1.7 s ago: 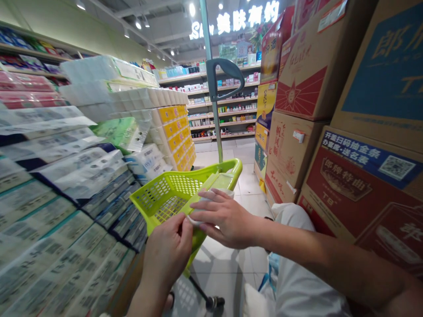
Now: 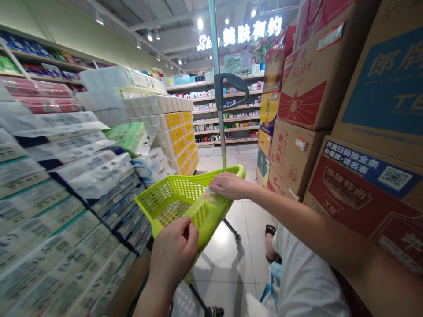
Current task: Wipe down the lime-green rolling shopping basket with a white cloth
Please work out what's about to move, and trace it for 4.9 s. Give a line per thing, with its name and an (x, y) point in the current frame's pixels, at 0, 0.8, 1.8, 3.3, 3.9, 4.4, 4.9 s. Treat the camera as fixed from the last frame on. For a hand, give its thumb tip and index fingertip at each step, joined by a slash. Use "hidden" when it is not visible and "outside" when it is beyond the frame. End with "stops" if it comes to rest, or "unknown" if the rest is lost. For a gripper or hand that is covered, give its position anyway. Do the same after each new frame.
lime-green rolling shopping basket: (188, 204) (189, 204) (191, 205) (192, 197) (191, 194) stops
white cloth: (210, 189) (201, 198) (220, 183) (196, 209) (196, 205) (222, 176) (213, 185)
left hand: (192, 223)/(190, 239) (191, 224)/(190, 239) (191, 225)/(187, 242) (191, 222)/(189, 239) (188, 223)/(184, 242) (179, 221)/(175, 239) (152, 221)/(147, 239)
right hand: (208, 188)/(213, 196) (203, 197)/(205, 202) (220, 185)/(213, 183) (198, 208)/(193, 208) (201, 201)/(194, 202) (222, 173)/(224, 184) (212, 183)/(219, 193)

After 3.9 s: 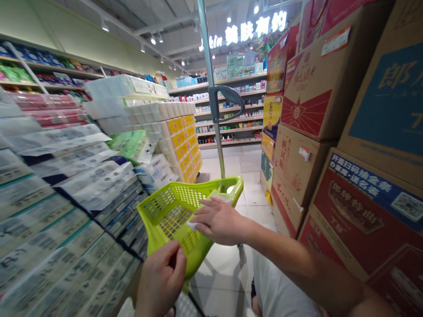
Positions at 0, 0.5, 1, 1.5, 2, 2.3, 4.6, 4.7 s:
lime-green rolling shopping basket: (188, 214) (188, 214) (188, 213) (182, 204) (176, 207) (180, 210) outside hidden
white cloth: (193, 225) (221, 190) (212, 201) (185, 217) (188, 225) (182, 238) hidden hidden
left hand: (183, 248)/(179, 268) (174, 245)/(171, 264) (149, 243)/(143, 261) (138, 223)/(139, 222) (169, 218)/(175, 219) (165, 225)/(171, 224) unknown
right hand: (198, 222)/(191, 222) (221, 187)/(223, 197) (211, 199)/(218, 208) (185, 220)/(191, 224) (188, 231)/(191, 233) (184, 244)/(186, 244) unknown

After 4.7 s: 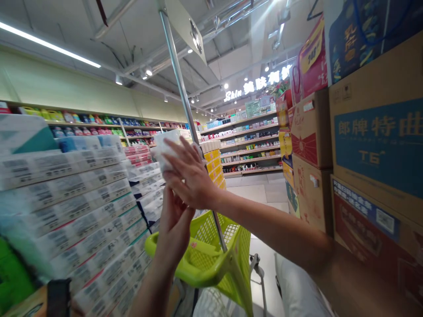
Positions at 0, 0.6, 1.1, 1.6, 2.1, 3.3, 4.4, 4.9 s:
lime-green rolling shopping basket: (211, 247) (210, 249) (208, 244) (213, 238) (214, 230) (217, 231) (220, 231) (221, 232)
white cloth: (169, 150) (199, 141) (209, 198) (221, 229) (226, 244) (222, 245) (223, 255) (230, 244)
left hand: (196, 200)/(181, 174) (186, 195)/(180, 176) (182, 193)/(181, 179) (210, 227)/(208, 214) (219, 246)/(218, 230) (215, 251)/(214, 236) (212, 254)/(211, 240) (211, 250)/(209, 239)
right hand: (168, 171)/(160, 154) (196, 139)/(198, 129) (209, 184)/(207, 191) (219, 230)/(221, 222) (227, 240)/(221, 245) (225, 242)/(220, 241) (223, 250)/(219, 258) (229, 241)/(227, 248)

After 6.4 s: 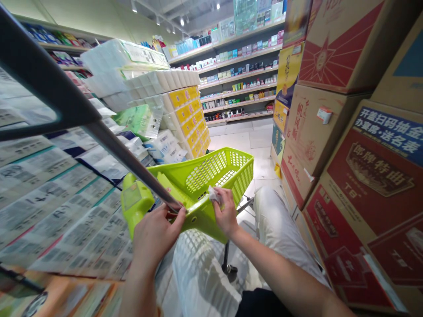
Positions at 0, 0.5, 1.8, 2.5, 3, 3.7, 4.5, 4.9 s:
white cloth: (214, 195) (209, 203) (207, 194) (214, 194) (211, 197) (207, 235) (221, 201) (222, 191)
left hand: (183, 209)/(181, 211) (183, 208)/(179, 210) (174, 209)/(172, 211) (142, 211)/(135, 202) (198, 206)/(196, 193) (202, 208)/(201, 207) (201, 209)/(200, 210) (201, 210)/(199, 211)
right hand: (215, 200)/(211, 190) (211, 209)/(204, 206) (213, 201)/(203, 195) (215, 199)/(209, 196) (214, 202)/(207, 196) (204, 226)/(200, 216) (220, 211)/(215, 205) (224, 196)/(217, 191)

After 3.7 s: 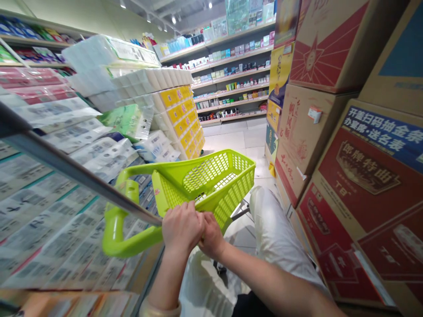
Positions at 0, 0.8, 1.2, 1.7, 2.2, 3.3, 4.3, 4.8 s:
white cloth: (201, 240) (215, 204) (215, 193) (202, 202) (196, 206) (215, 192) (195, 199) (217, 188)
left hand: (195, 212)/(194, 211) (193, 213)/(193, 214) (193, 214)/(192, 215) (191, 214)/(190, 216) (190, 213)/(189, 216) (190, 209)/(189, 213) (186, 204)/(185, 209) (180, 201)/(180, 205)
right hand: (197, 230)/(194, 220) (213, 214)/(209, 208) (218, 198)/(210, 193) (206, 207)/(201, 201) (200, 210)/(196, 205) (217, 195)/(213, 192) (198, 203)/(195, 197) (221, 193)/(217, 187)

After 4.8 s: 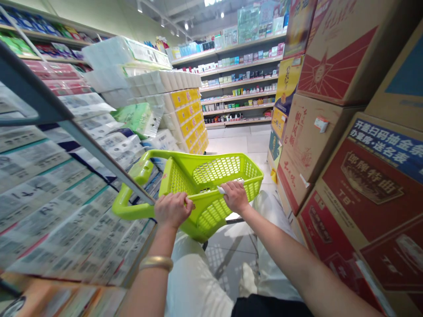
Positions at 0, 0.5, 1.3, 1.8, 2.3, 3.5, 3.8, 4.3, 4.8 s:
lime-green rolling shopping basket: (203, 188) (202, 187) (199, 188) (197, 189) (195, 193) stops
white cloth: (221, 189) (190, 195) (233, 188) (195, 200) (218, 204) (226, 203) (229, 201) (179, 204) (239, 206)
left hand: (186, 199)/(185, 203) (184, 198)/(184, 202) (173, 193)/(173, 198) (165, 194)/(162, 202) (171, 195)/(162, 201) (170, 197)/(166, 201) stops
right hand: (225, 194)/(221, 188) (194, 200)/(192, 195) (237, 190)/(232, 185) (199, 206)/(197, 199) (225, 207)/(218, 201) (229, 209)/(222, 201) (237, 205)/(227, 199) (187, 208)/(179, 201) (243, 210)/(235, 201)

